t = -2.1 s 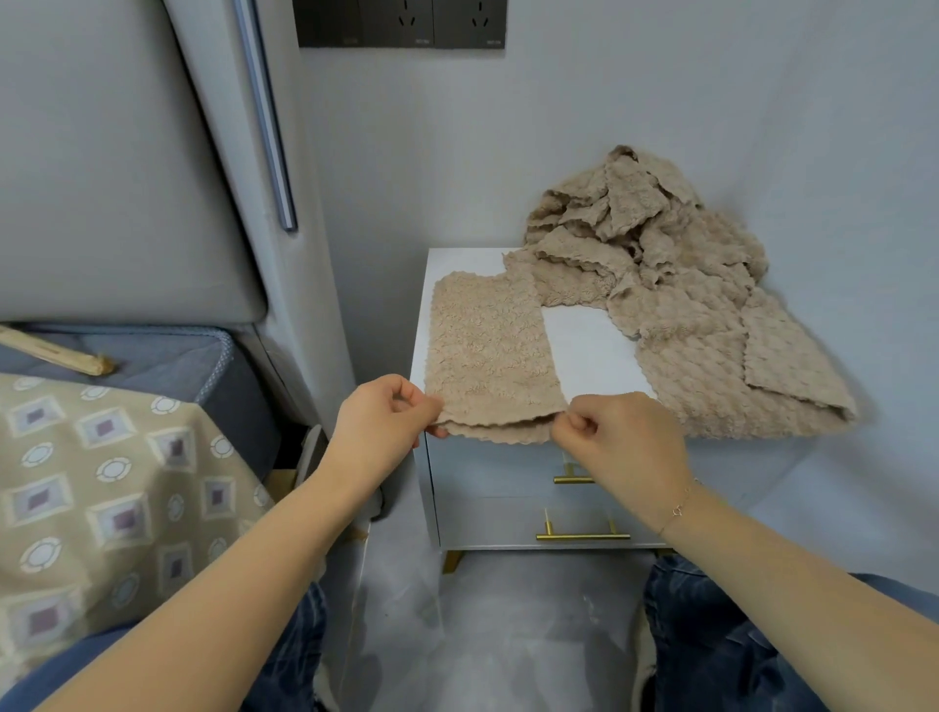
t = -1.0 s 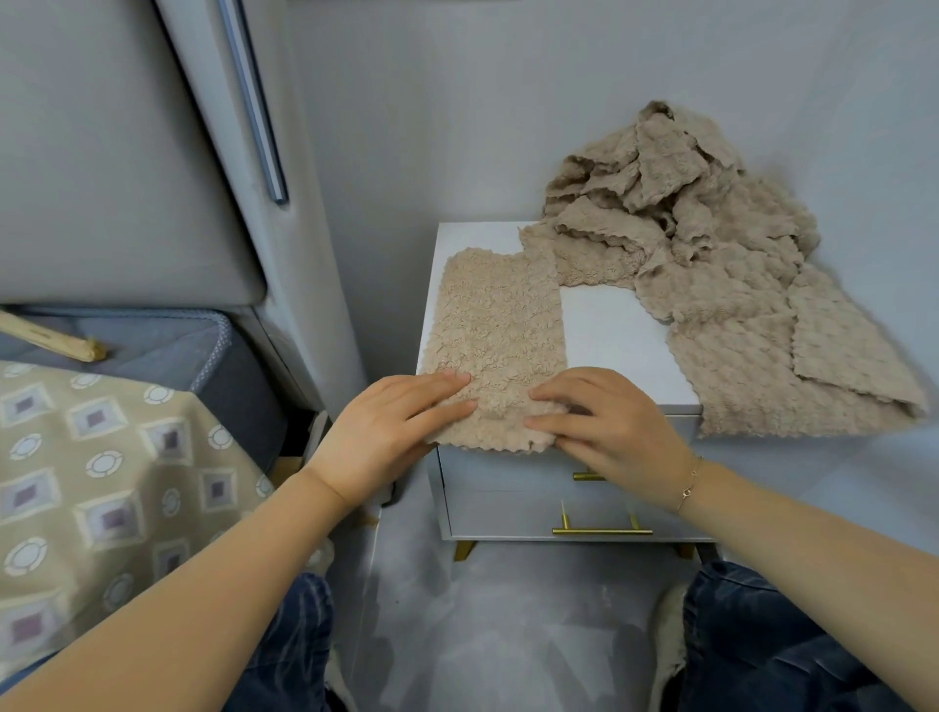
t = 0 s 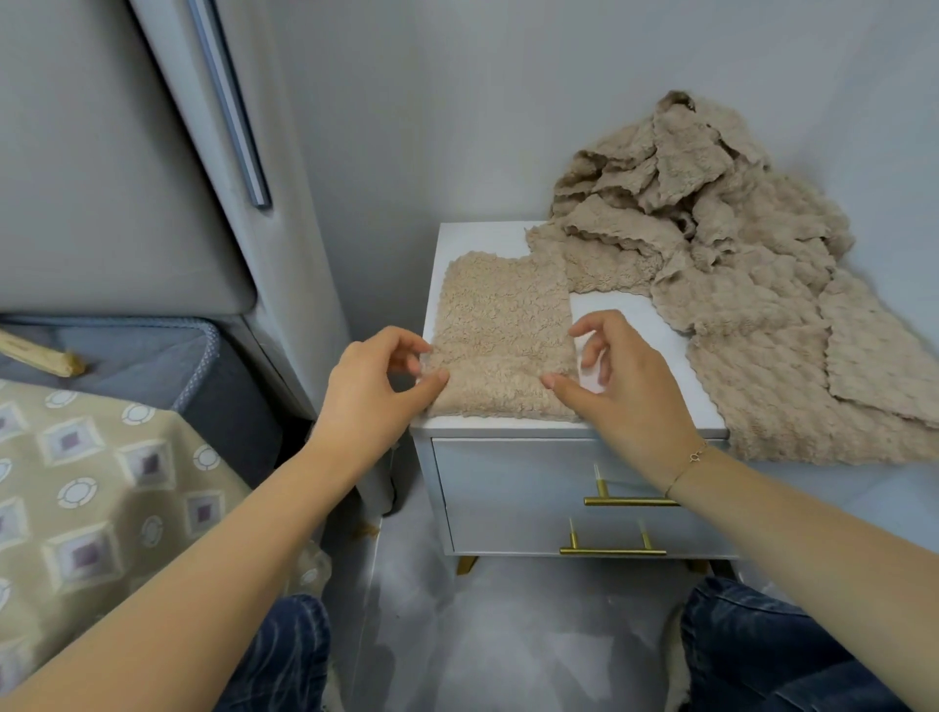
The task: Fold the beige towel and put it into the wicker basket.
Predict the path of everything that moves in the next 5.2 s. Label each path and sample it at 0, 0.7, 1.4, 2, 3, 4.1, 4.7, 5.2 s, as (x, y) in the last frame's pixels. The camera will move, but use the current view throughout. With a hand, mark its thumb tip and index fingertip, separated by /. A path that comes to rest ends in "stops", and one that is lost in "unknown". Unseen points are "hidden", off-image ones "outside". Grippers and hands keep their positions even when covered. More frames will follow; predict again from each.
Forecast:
beige towel: (502, 341) (504, 345) (515, 360) (513, 352) (520, 369) (518, 361) (515, 359) (521, 393)
left hand: (445, 369)/(431, 355) (455, 453)/(467, 374) (472, 416)/(437, 418) (471, 371)/(418, 411) (480, 445)/(478, 384) (482, 358)/(411, 402) (484, 375)/(483, 352) (482, 436)/(476, 390)
right hand: (545, 371)/(567, 341) (559, 446)/(541, 381) (564, 412)/(584, 420) (555, 368)/(603, 385) (563, 437)/(569, 383) (563, 351)/(592, 347) (571, 367)/(548, 342) (561, 439)/(550, 374)

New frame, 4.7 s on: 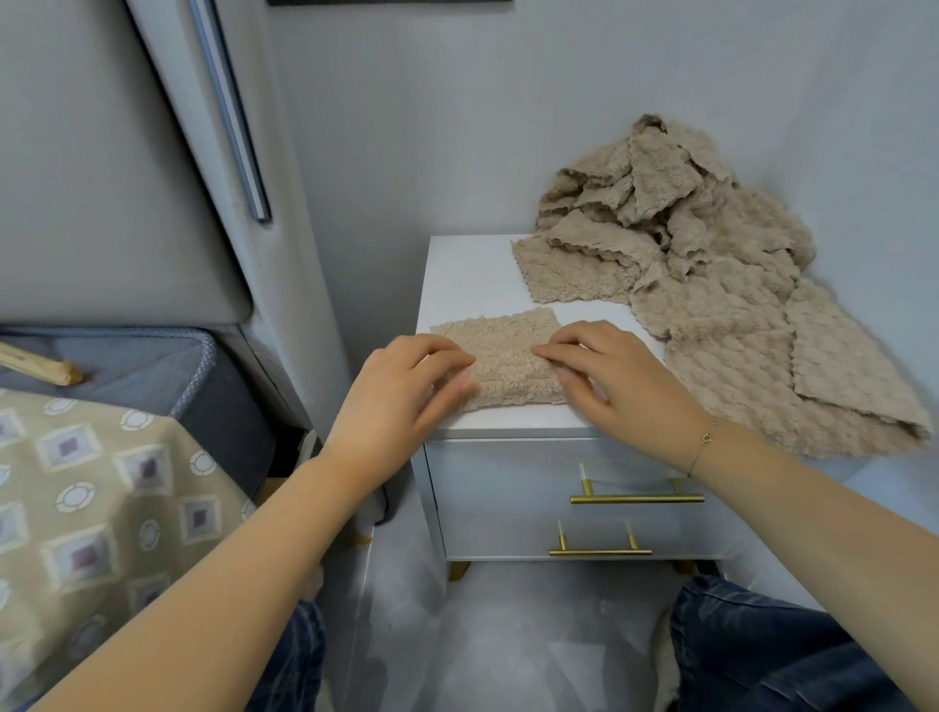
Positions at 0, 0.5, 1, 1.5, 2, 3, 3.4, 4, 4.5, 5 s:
beige towel: (502, 363) (507, 396) (504, 370) (499, 360) (540, 368) outside outside outside outside outside
left hand: (472, 377)/(471, 357) (471, 435)/(465, 393) (475, 356)/(431, 391) (473, 352)/(445, 373) (506, 381)/(491, 380) outside outside outside outside outside
right hand: (554, 369)/(532, 347) (546, 437)/(534, 377) (530, 350)/(581, 376) (521, 322)/(575, 341) (568, 315)/(564, 326) outside outside outside outside outside

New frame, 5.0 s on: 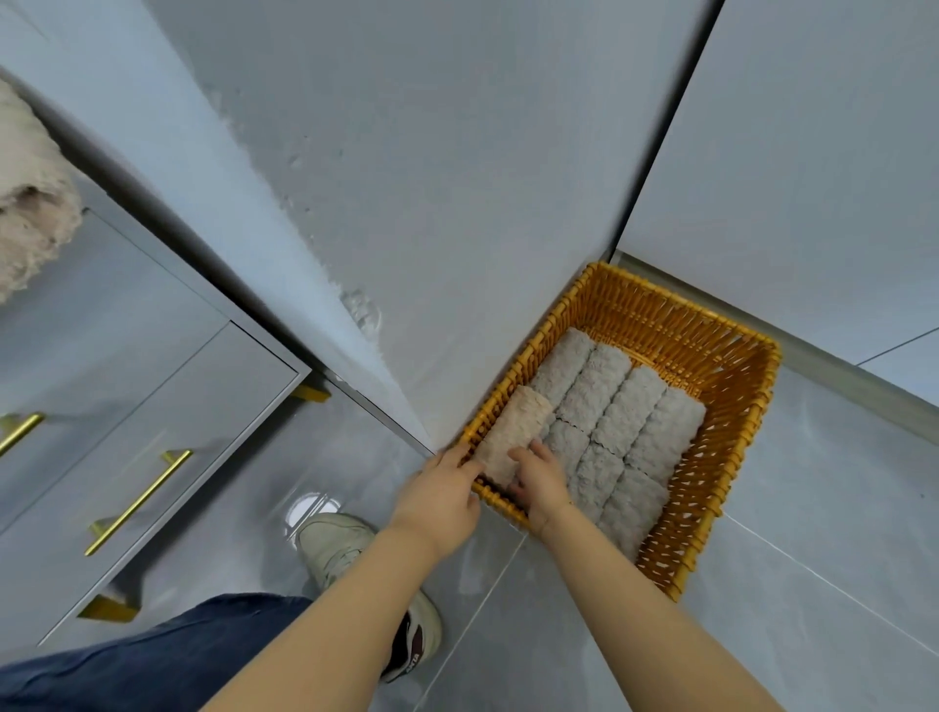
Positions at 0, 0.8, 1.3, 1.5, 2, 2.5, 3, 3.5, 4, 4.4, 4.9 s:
beige towel: (512, 436) (348, 643) hidden hidden hidden hidden hidden hidden hidden hidden hidden
beige towel: (29, 206) (29, 206) (29, 206) (29, 206) outside outside outside outside outside outside outside
left hand: (473, 489)/(485, 457) (86, 490)/(129, 438) outside outside outside outside unknown
right hand: (508, 452)/(517, 439) (235, 457)/(196, 433) outside outside outside outside outside outside outside outside outside

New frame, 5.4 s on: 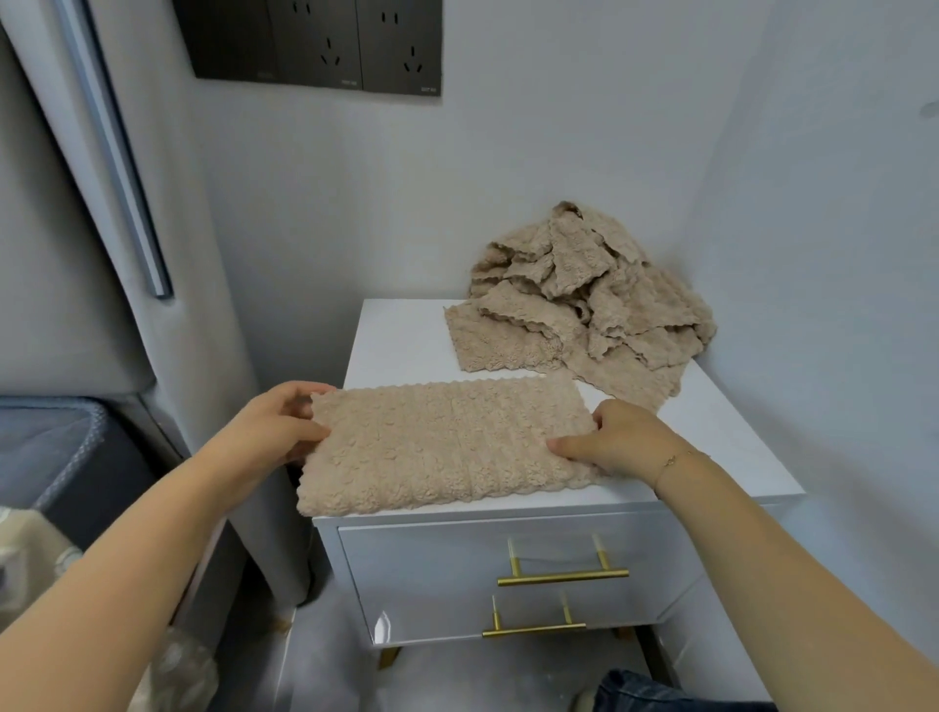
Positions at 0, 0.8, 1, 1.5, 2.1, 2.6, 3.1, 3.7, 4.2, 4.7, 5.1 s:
beige towel: (446, 443) (409, 428) (411, 433) (399, 432) (400, 434) (405, 434) (405, 431) (401, 429) (399, 428) (399, 428) (407, 445)
left hand: (322, 435)/(338, 405) (342, 496)/(325, 504) (347, 481)/(323, 502) (345, 488)/(330, 494) (339, 488)/(318, 490) (360, 581)/(388, 497) (354, 513)/(374, 481) (369, 468)/(318, 501) (355, 471)/(333, 452) (361, 526)/(366, 459) (357, 525)/(362, 492)
right hand: (541, 441)/(585, 444) (424, 323)/(412, 298) (429, 343)/(414, 324) (451, 527)/(448, 496) (471, 530)/(459, 534) (486, 526)/(438, 492) (464, 506)/(451, 489) (455, 461)/(473, 485) (461, 459)/(460, 442) (458, 507)/(450, 456) (465, 522)/(463, 483)

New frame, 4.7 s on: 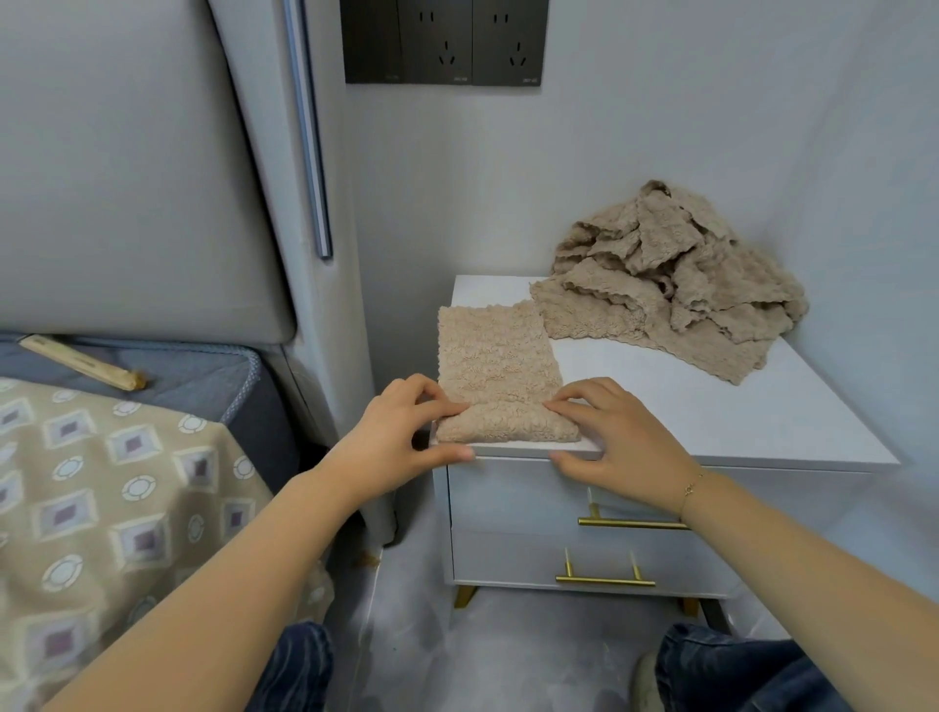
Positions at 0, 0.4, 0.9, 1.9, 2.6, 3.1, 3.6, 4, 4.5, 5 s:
beige towel: (499, 377) (505, 392) (507, 388) (505, 384) (509, 397) (507, 396) (505, 392) (504, 390) (508, 391) (518, 419)
left hand: (473, 450)/(470, 402) (464, 453)/(469, 427) (472, 422)/(424, 458) (469, 419)/(468, 396) (461, 445)/(473, 420) (476, 431)/(456, 431) (472, 388)/(415, 435) (469, 390)/(440, 371) (486, 437)/(473, 388) (483, 458)/(477, 421)
right hand: (551, 446)/(541, 405) (556, 460)/(554, 428) (553, 416)/(591, 445) (549, 424)/(548, 398) (559, 455)/(553, 413) (557, 424)/(584, 440) (540, 385)/(608, 417) (540, 385)/(564, 361) (535, 420)/(537, 381) (547, 461)/(552, 416)

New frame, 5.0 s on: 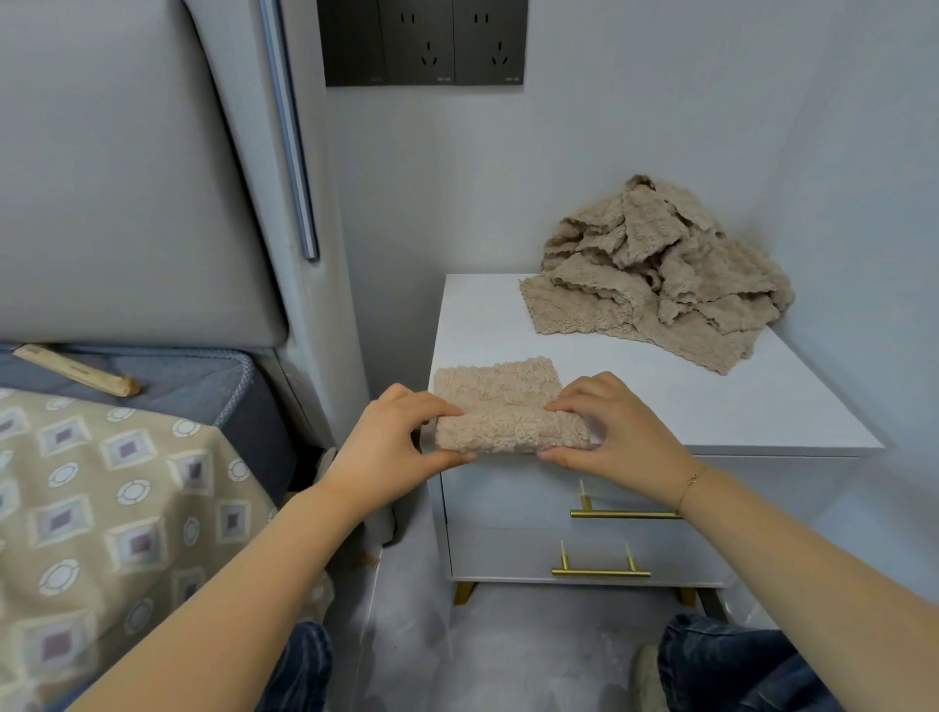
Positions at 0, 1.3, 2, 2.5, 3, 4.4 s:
beige towel: (506, 414) (501, 395) (707, 409) outside outside outside
left hand: (472, 453)/(467, 417) (484, 376)/(452, 410) (684, 420)/(659, 414) outside outside outside
right hand: (536, 454)/(540, 410) (523, 363)/(556, 388) (751, 364)/(740, 352) outside outside outside

